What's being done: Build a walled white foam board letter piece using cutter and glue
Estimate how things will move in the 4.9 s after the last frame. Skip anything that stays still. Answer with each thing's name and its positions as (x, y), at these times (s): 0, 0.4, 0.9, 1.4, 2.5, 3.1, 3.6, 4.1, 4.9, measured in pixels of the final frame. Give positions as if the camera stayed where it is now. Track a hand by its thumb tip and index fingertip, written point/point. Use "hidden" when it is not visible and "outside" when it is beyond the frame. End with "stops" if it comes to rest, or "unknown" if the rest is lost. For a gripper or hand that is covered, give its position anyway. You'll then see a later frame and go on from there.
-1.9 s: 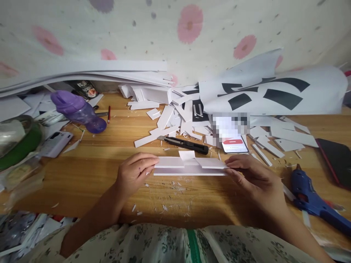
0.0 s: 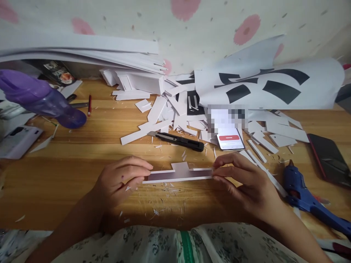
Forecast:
walled white foam board letter piece: (180, 174) (181, 176) (182, 176) (182, 177) (181, 177) (183, 174) (190, 173) (200, 173) (203, 172)
left hand: (142, 174)/(153, 175) (148, 175)/(155, 176) (150, 176)/(157, 177) (154, 176)/(155, 177) (154, 178)/(155, 175) (153, 178)/(154, 176) (177, 176)/(187, 178) (199, 172)/(209, 173) (196, 174)/(212, 176)
right hand: (220, 177)/(213, 178) (217, 174)/(211, 173) (216, 177)/(212, 172) (214, 176)/(212, 172) (215, 179)/(214, 173) (214, 175)/(213, 173) (215, 176)/(215, 174) (225, 175)/(223, 172) (225, 176)/(226, 180)

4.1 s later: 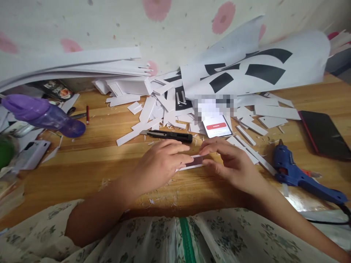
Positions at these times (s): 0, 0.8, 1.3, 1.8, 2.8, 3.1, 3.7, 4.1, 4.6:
walled white foam board letter piece: (189, 162) (192, 160) (192, 160) (175, 166) (170, 168) stops
wide white foam board rectangle: (237, 145) (237, 145) (237, 145) (237, 145) (237, 145) (237, 145) (231, 156) (226, 164) (226, 161)
left hand: (183, 160)/(193, 160) (182, 163)/(196, 162) (184, 165)/(198, 164) (163, 155)/(181, 148) (130, 139)/(131, 134) (119, 136)/(118, 134) (119, 133)/(116, 130) (142, 147)/(145, 142) (145, 151)/(147, 146)
right hand: (205, 160)/(203, 157) (207, 160)/(209, 164) (206, 160)/(209, 165) (209, 163)/(210, 167) unknown

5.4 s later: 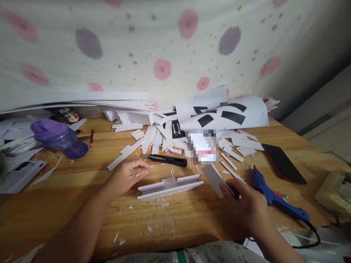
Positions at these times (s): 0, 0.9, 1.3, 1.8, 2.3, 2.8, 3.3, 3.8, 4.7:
narrow white foam board rectangle: (248, 144) (247, 143) (247, 142) (220, 158) (198, 150) (188, 157) (187, 157) (174, 170) (174, 170)
left hand: (147, 169)/(148, 169) (144, 165)/(144, 167) (144, 166)/(143, 167) (143, 164)/(143, 165) (139, 161)/(141, 163) (124, 153)/(125, 156) (115, 152)/(117, 155) (119, 161)/(120, 155) (117, 162)/(119, 158)

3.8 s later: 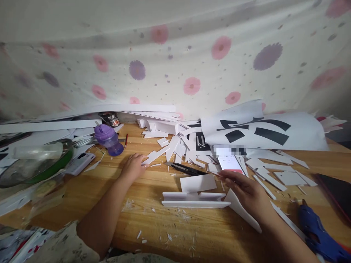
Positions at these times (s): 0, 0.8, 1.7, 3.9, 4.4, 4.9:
long white foam board strip: (123, 107) (123, 107) (110, 105) hidden outside outside
right hand: (224, 178)/(219, 174) (237, 177)/(230, 171) (162, 112)/(163, 108) unknown

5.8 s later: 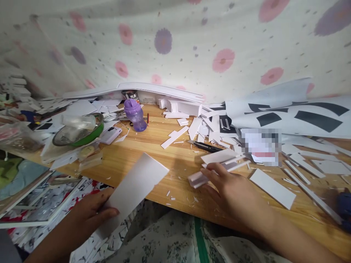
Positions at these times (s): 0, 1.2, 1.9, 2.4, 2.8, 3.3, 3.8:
walled white foam board letter piece: (217, 172) (175, 163) stops
long white foam board strip: (132, 190) hidden (186, 216) (181, 206) (181, 207) (177, 204) (175, 201)
right hand: (209, 183)/(203, 173) (224, 170)/(217, 165) (210, 200)/(202, 197) (212, 195)/(203, 195) (217, 196)/(204, 182) (215, 197)/(203, 184) (214, 199)/(203, 185)

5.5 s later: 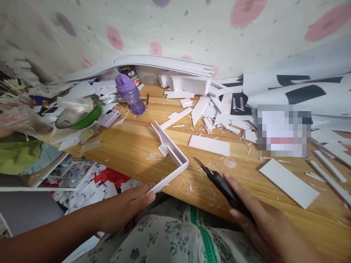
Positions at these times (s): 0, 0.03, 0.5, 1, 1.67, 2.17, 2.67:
long white foam board strip: (167, 179) (167, 179) (167, 180) (167, 181) (170, 186) stops
black utility knife: (225, 188) (223, 189) (208, 189) (204, 188) (208, 191) (206, 191) hidden
right hand: (236, 207)/(227, 174) (233, 210)/(224, 177) (228, 221)/(213, 186) (231, 222)/(209, 187) (246, 233)/(215, 190) (248, 237)/(213, 191) unknown

